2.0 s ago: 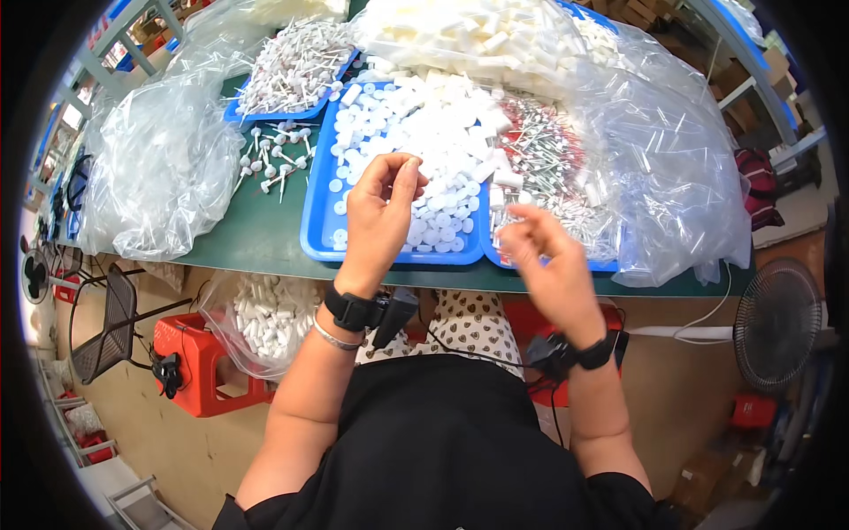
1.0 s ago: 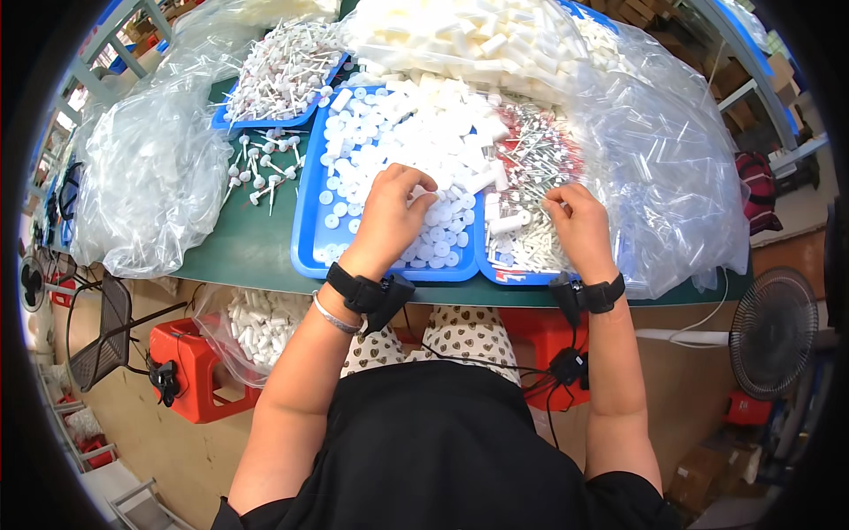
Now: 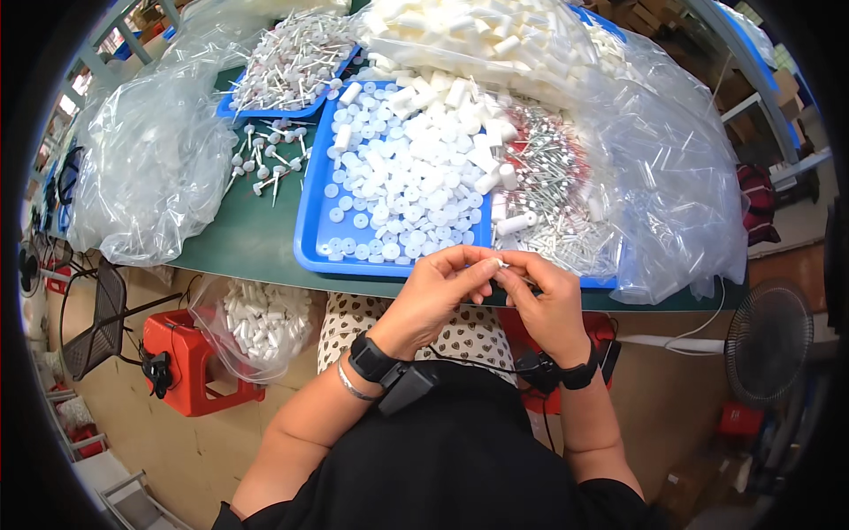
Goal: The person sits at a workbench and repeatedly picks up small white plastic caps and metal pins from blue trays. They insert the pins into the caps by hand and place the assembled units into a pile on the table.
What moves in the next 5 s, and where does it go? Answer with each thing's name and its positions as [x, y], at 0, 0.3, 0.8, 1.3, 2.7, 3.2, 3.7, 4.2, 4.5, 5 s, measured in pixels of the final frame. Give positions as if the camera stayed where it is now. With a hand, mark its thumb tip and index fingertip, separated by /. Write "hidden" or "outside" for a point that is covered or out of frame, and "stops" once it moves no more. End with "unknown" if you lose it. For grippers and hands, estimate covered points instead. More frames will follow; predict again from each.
white round plastic cap: [496, 262] [483, 261] [481, 262] [484, 264] [475, 254] [470, 240] [474, 240] [491, 260] [436, 219] hidden
metal pin with red tip: [505, 265] [511, 270] [510, 273] [510, 273] [496, 277] [494, 250] [498, 250] [503, 265] [458, 232] hidden
left hand: [487, 262]/[496, 261] [467, 254]/[489, 246] [471, 254]/[489, 247] [473, 258]/[489, 251] [462, 247]/[477, 249] [456, 235]/[471, 230] [461, 235]/[476, 230] [483, 261]/[496, 249] [428, 222]/[437, 212] [388, 185]/[387, 168]
right hand: [501, 277]/[503, 260] [518, 283]/[524, 275] [524, 290]/[525, 278] [530, 289]/[531, 276] [547, 247]/[549, 249] [542, 243]/[544, 240] [531, 266]/[535, 261] [511, 266]/[507, 280] [514, 260]/[511, 253] [561, 219]/[558, 220]

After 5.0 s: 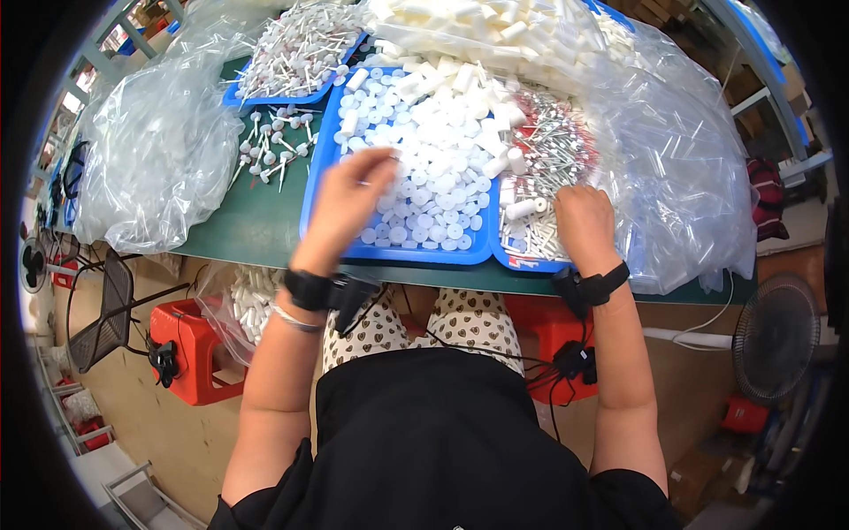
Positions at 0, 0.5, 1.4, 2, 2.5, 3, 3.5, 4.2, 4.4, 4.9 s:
white round plastic cap: hidden hidden [495, 229] [497, 235] [503, 240] [501, 243] [473, 221] [480, 213] [478, 214] [478, 221]
metal pin with red tip: hidden hidden [551, 215] [541, 233] [517, 246] [509, 248] [495, 234] [504, 224] [504, 226] [499, 232]
left hand: [392, 170]/[391, 154] [447, 200]/[451, 182] [480, 218]/[501, 218] [486, 226]/[500, 224] [490, 233]/[501, 230] [490, 241]/[506, 242] [461, 214]/[474, 212] [468, 207]/[480, 204] [467, 208]/[478, 205] [467, 217]/[480, 210]
right hand: [567, 205]/[565, 206] [587, 208]/[582, 194] [539, 221]/[536, 212] [522, 242]/[526, 232] [521, 250]/[522, 244] [507, 258]/[512, 254] [553, 233]/[553, 236] [531, 238]/[536, 230] [531, 238]/[535, 231] [517, 239]/[522, 235]

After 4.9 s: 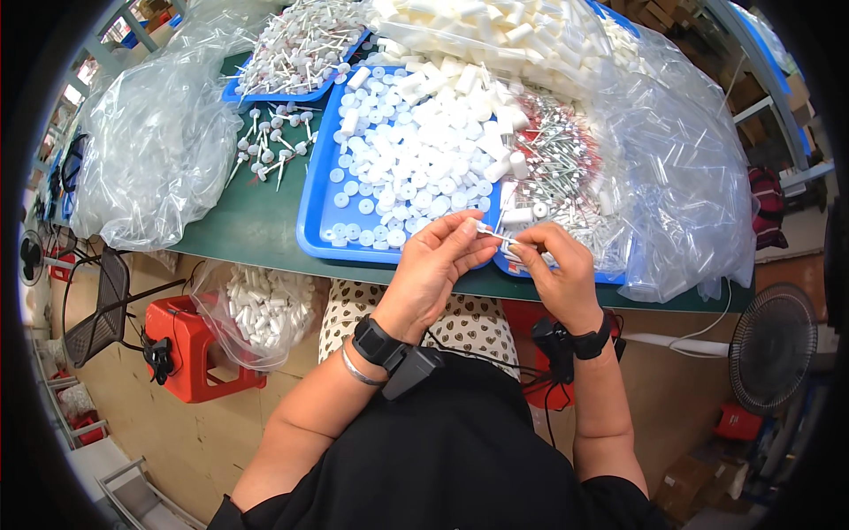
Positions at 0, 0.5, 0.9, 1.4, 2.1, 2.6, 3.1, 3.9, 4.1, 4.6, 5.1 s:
white round plastic cap: [479, 225] [436, 192] hidden hidden hidden hidden hidden hidden hidden hidden hidden
metal pin with red tip: [500, 237] [452, 202] hidden hidden hidden hidden hidden hidden hidden hidden hidden
white round plastic cap: hidden hidden hidden hidden [473, 225] [477, 233] [498, 248] [476, 223] [469, 218] [471, 213] [497, 233]
metal pin with red tip: hidden hidden hidden hidden [497, 245] [502, 247] [506, 251] [497, 237] [487, 229] [497, 226] [512, 239]
left hand: [467, 222]/[481, 214] [429, 196]/[437, 182] [441, 207]/[440, 186] [462, 207]/[459, 192] [459, 215]/[480, 211] [473, 228]/[483, 220] [485, 245]/[503, 246] [459, 214]/[473, 214] [457, 211]/[471, 210] [458, 208]/[474, 205] [483, 230]/[496, 220]
right hand: [518, 245]/[523, 241] [517, 230]/[514, 228] [494, 222]/[518, 216] [511, 218]/[517, 221] [509, 257]/[513, 251] [516, 255]/[519, 255] [513, 250]/[505, 267] [546, 249]/[549, 246] [555, 237]/[557, 236] [538, 244]/[537, 235] [525, 245]/[520, 243]

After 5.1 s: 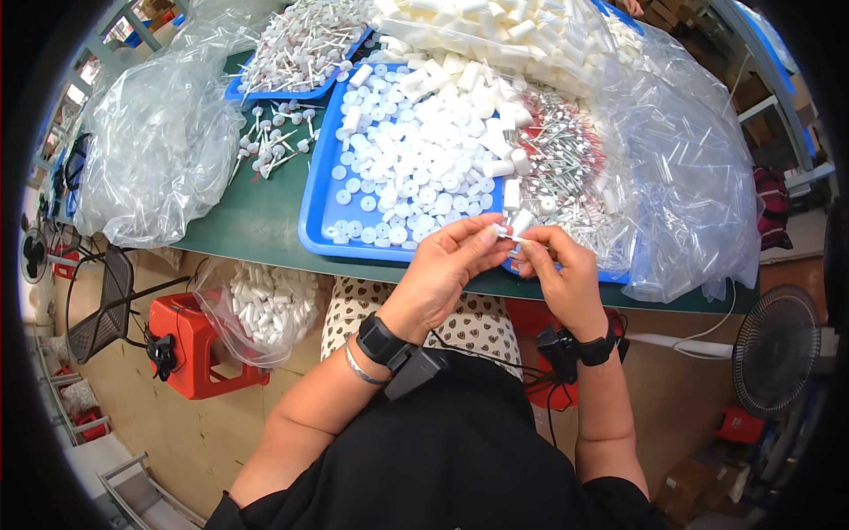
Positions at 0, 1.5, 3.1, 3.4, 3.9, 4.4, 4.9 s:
white round plastic cap: hidden hidden [510, 242] [507, 236] [500, 227] [479, 219] [481, 220]
metal pin with red tip: hidden hidden [548, 248] [520, 242] [517, 239] [505, 231] [507, 230]
left hand: [485, 228]/[498, 218] [464, 238]/[464, 228] [501, 233]/[517, 229] [494, 232]/[510, 230] [482, 223]/[500, 224] [466, 211]/[482, 212] [467, 211]/[483, 215]
right hand: [527, 243]/[522, 241] [564, 221]/[559, 216] [538, 250]/[537, 242] [532, 250]/[530, 242] [538, 246]/[534, 236] [551, 242]/[546, 239] [546, 249]/[549, 248]

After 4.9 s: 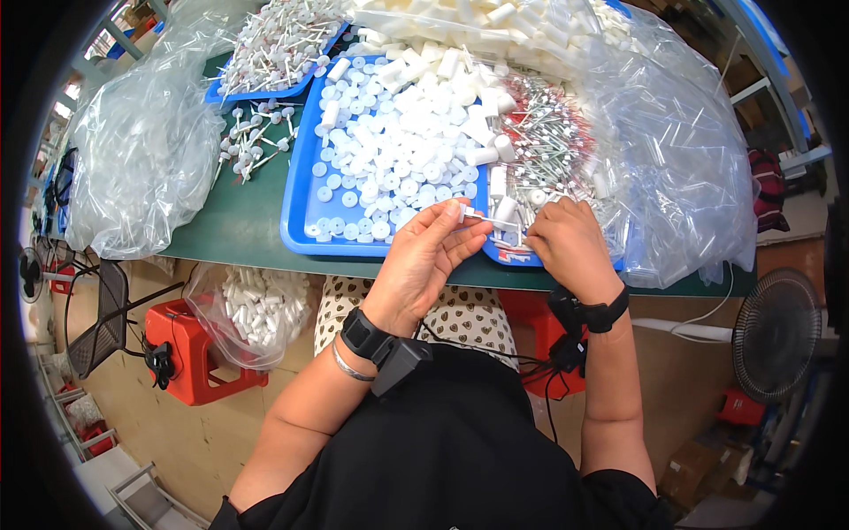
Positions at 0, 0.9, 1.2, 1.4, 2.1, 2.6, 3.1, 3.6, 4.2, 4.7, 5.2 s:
white round plastic cap: [466, 211] [468, 211] [483, 219] [492, 227] hidden hidden hidden hidden hidden hidden hidden
metal pin with red tip: hidden hidden hidden hidden hidden hidden [545, 214] [541, 214] [532, 212] [529, 222] [522, 236]
left hand: [451, 202]/[468, 205] [455, 205]/[469, 204] [469, 216]/[484, 209] [481, 229]/[493, 214] [408, 188]/[404, 161] [429, 200]/[435, 185] [475, 221]/[490, 213] [467, 219]/[483, 212] [470, 222]/[487, 217] stops
right hand: [536, 238]/[538, 236] [526, 234]/[533, 228] [517, 232]/[518, 228] [512, 230]/[502, 236] [564, 209]/[563, 201] [563, 201]/[563, 199] [575, 210]/[565, 200] [568, 208]/[558, 202] [568, 202]/[557, 197] [550, 223]/[548, 213] [521, 245]/[527, 232]

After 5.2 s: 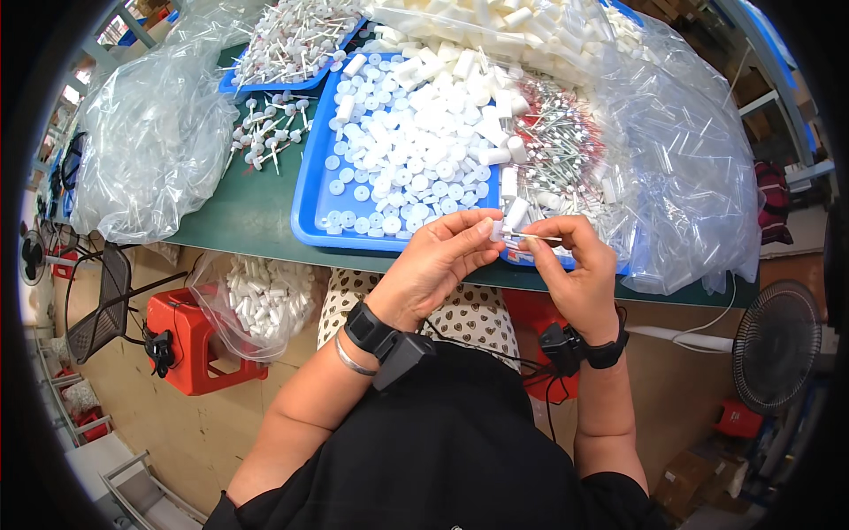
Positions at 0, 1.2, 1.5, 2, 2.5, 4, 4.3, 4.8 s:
white round plastic cap: [496, 231] [477, 213] [480, 216] [474, 207] [472, 205] hidden hidden hidden
metal pin with red tip: [532, 236] [496, 234] [502, 230] [501, 213] [502, 214] hidden hidden hidden
white plastic cylinder: [516, 212] [516, 212] [516, 212] [516, 212] [516, 212] hidden hidden [559, 202]
left hand: [484, 223]/[497, 216] [463, 205]/[481, 210] [465, 209]/[481, 206] [464, 202]/[478, 195] [463, 202]/[475, 194] [511, 238]/[525, 212] [517, 229]/[539, 213] [527, 228]/[546, 212]
right hand: [531, 245]/[537, 232] [550, 221]/[545, 212] [561, 213]/[560, 211] [547, 226]/[548, 218] [540, 228]/[544, 222] [566, 251]/[571, 228] [580, 244]/[574, 223] [614, 118]/[609, 97]

